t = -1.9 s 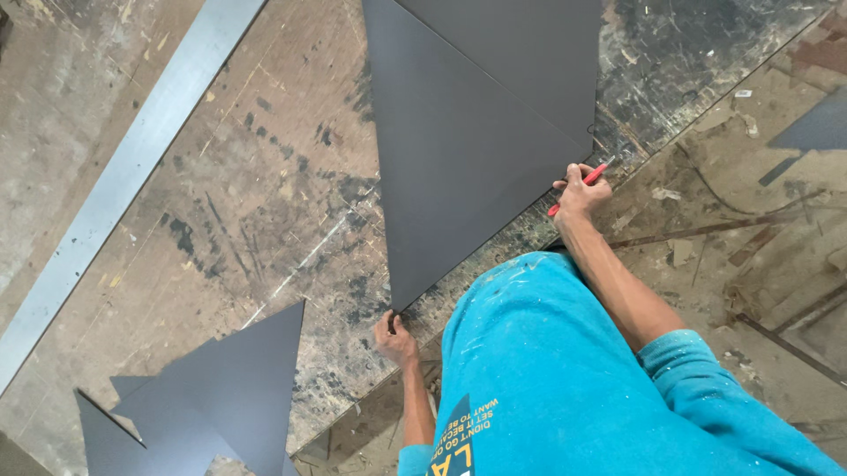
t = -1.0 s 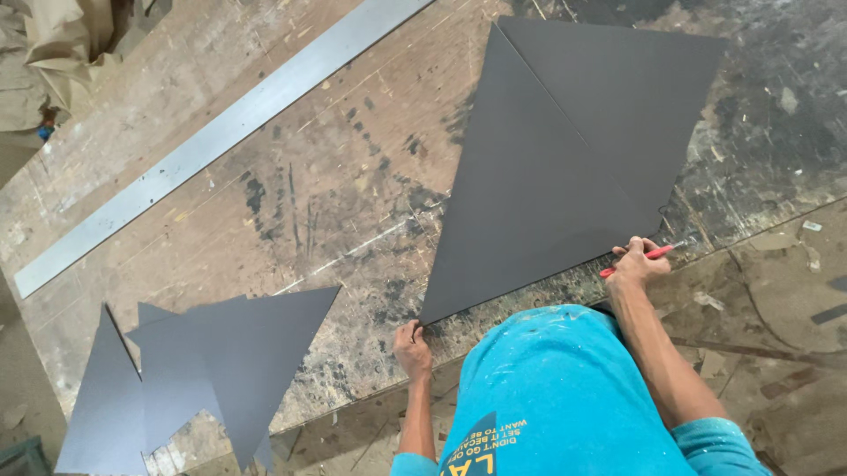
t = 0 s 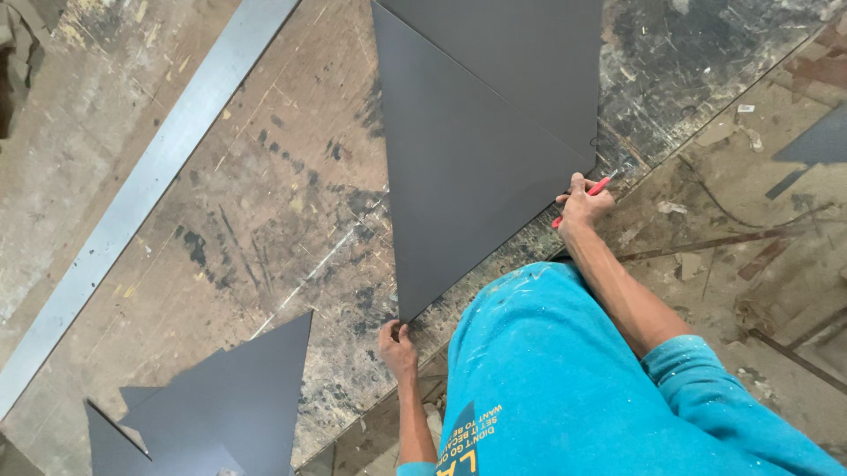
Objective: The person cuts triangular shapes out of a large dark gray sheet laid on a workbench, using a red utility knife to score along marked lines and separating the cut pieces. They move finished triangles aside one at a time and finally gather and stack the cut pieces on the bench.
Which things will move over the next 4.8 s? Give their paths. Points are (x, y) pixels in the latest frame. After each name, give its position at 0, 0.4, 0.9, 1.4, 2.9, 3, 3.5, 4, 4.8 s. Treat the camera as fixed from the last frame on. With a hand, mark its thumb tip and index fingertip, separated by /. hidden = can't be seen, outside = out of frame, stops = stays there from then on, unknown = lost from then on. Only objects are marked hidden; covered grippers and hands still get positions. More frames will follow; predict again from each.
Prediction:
red utility knife: (589, 197) (589, 196) (588, 198) (586, 198) (581, 204) (581, 205) (579, 203) (581, 201) (572, 232)
left hand: (404, 321)/(396, 317) (405, 316)/(402, 311) (406, 321)/(397, 314) (405, 321)/(394, 313) (394, 321)/(388, 311) (392, 320)/(386, 312) (392, 314)/(391, 308) (391, 316)/(389, 311) (457, 68)/(409, 20)
right hand: (577, 163)/(576, 173) (578, 161)/(577, 173) (577, 164)/(581, 175) (577, 165)/(578, 176) (564, 173)/(565, 181) (564, 173)/(566, 180) (561, 175)/(566, 182) (563, 172)/(565, 180) (556, 201)/(560, 210)

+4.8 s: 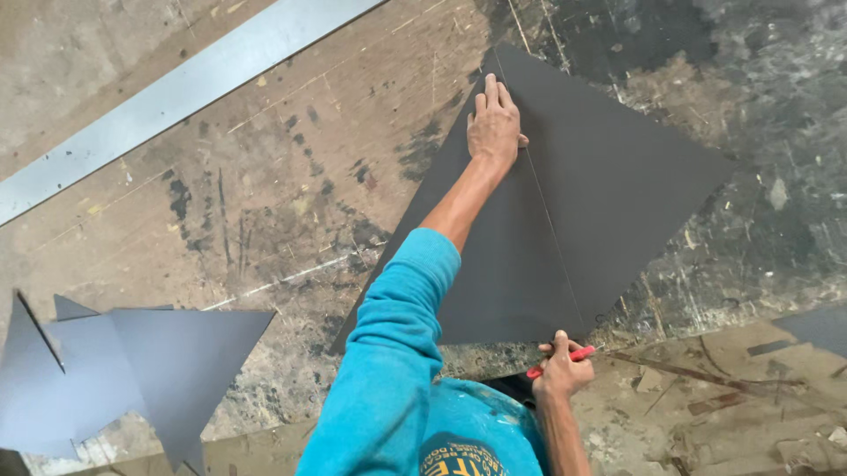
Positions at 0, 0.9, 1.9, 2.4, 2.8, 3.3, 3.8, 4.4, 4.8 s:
red utility knife: (564, 361) (524, 80) (525, 111) (549, 176) (548, 185) (543, 177) (573, 284) (611, 341) (574, 259)
left hand: (525, 144)/(498, 74) (528, 171)/(502, 85) (530, 177)/(506, 94) (524, 177)/(510, 108) unknown
right hand: (563, 322)/(562, 332) (520, 75)/(527, 96) (519, 116)/(536, 123) (542, 180)/(555, 183) (540, 191)/(556, 197) (540, 189)/(553, 192) (578, 307)/(585, 303) (600, 345)/(609, 350) (573, 270)/(583, 278)

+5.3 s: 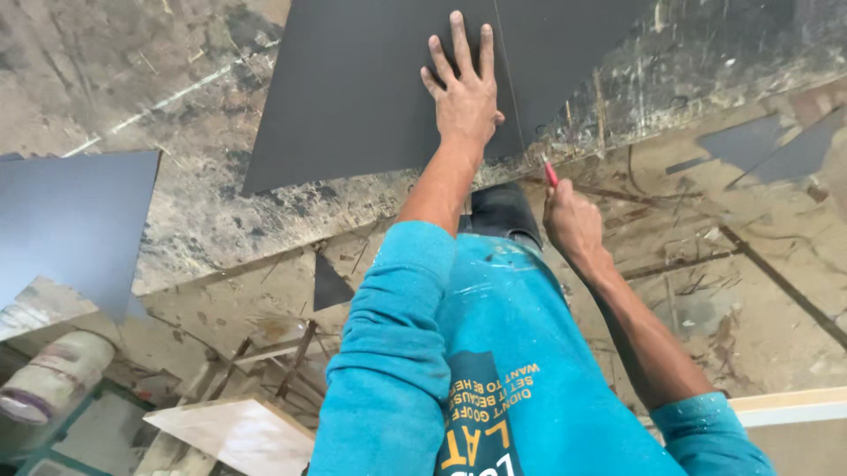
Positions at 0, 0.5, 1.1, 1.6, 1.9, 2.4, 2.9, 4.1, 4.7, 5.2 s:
red utility knife: (551, 175) hidden hidden (453, 210) (342, 170) (269, 138) stops
dark gray triangular sheet: (384, 86) (384, 86) outside (305, 88) (85, 124) (71, 202) (108, 176) (97, 211) (58, 150) (85, 163)
dark gray sheet offcut: (556, 40) outside hidden hidden hidden hidden hidden hidden hidden hidden
stack of gray triangular sheets: (66, 225) (66, 225) (66, 225) (66, 225) (66, 225) (66, 225) (66, 225) (66, 225) (66, 225) outside
left hand: (501, 113)/(491, 12) (502, 115)/(497, 11) (325, 68)/(246, 38) (244, 154)/(247, 148) (165, 252)/(175, 239) (170, 252)/(170, 241) (135, 283)/(125, 285) (7, 274)/outside outside outside
right hand: (553, 184)/(562, 188) (547, 48)/(558, 49) (566, 156)/(573, 151) (431, 183)/(439, 178) (346, 170)/(349, 157) (164, 222)/(164, 198) (161, 160)/(142, 104) (180, 251)/(197, 239) (111, 230)/(120, 206) (147, 258)/(164, 244)

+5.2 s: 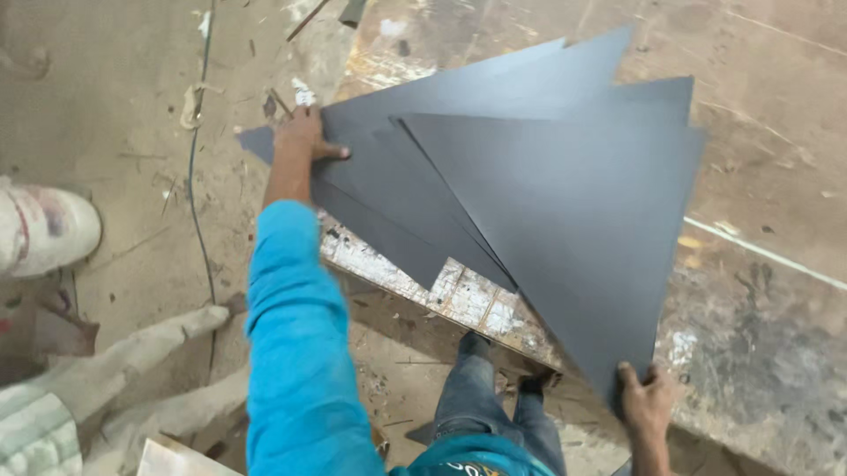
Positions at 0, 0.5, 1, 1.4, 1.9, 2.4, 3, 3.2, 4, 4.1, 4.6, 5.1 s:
dark gray triangular sheet: (582, 218) (589, 202) (576, 180) (588, 198) (581, 188) (686, 195) (675, 340) (663, 354) (634, 385) (692, 387) outside outside
stack of gray triangular sheets: (457, 152) (470, 241) (486, 238) (515, 218) (540, 193) (637, 134) (606, 264) (597, 277) (533, 276) (574, 259) (703, 458) outside
left hand: (359, 151)/(313, 92) (357, 274)/(344, 265) (445, 340)/(431, 330) (522, 350)/(510, 339) (537, 358)/(530, 340) (544, 295)/(499, 245) (566, 279)/(603, 255) (582, 313)/(628, 266) (563, 266)/(579, 247) (612, 292)/(622, 272) outside outside
right hand: (620, 364)/(639, 364) (630, 330)/(698, 324) (625, 327)/(675, 322) (586, 335)/(629, 329) (625, 251)/(619, 239) (772, 334)/(782, 329) (741, 424)/(768, 392) (714, 437)/(769, 411) (694, 434)/(713, 427) (711, 452)/(731, 437) outside outside

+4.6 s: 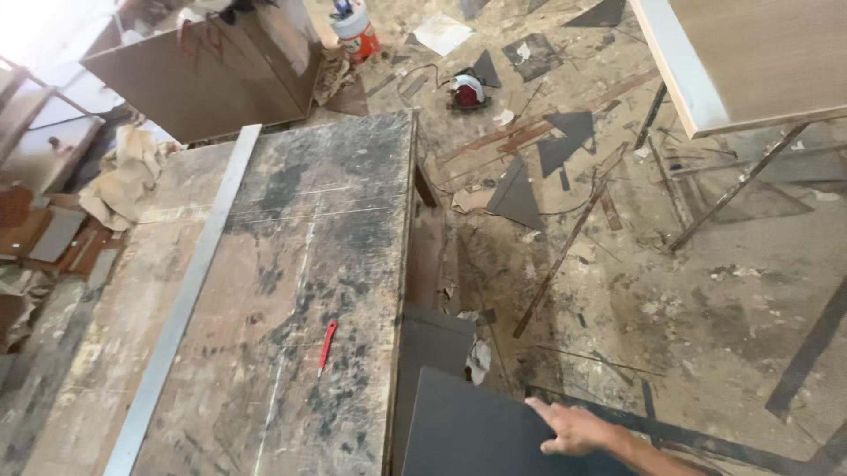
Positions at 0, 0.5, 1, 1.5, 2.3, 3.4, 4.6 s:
dark gray triangular sheet: (490, 436) (510, 281) (513, 88) outside outside outside outside
stack of gray triangular sheets: (490, 436) (510, 281) (513, 88) outside outside outside outside
left hand: (405, 453)/(394, 453) (443, 259)/(432, 264) (456, 102)/(451, 110) outside outside outside outside
right hand: (546, 446)/(532, 399) (607, 307)/(615, 274) (608, 87)/(602, 48) outside outside outside outside

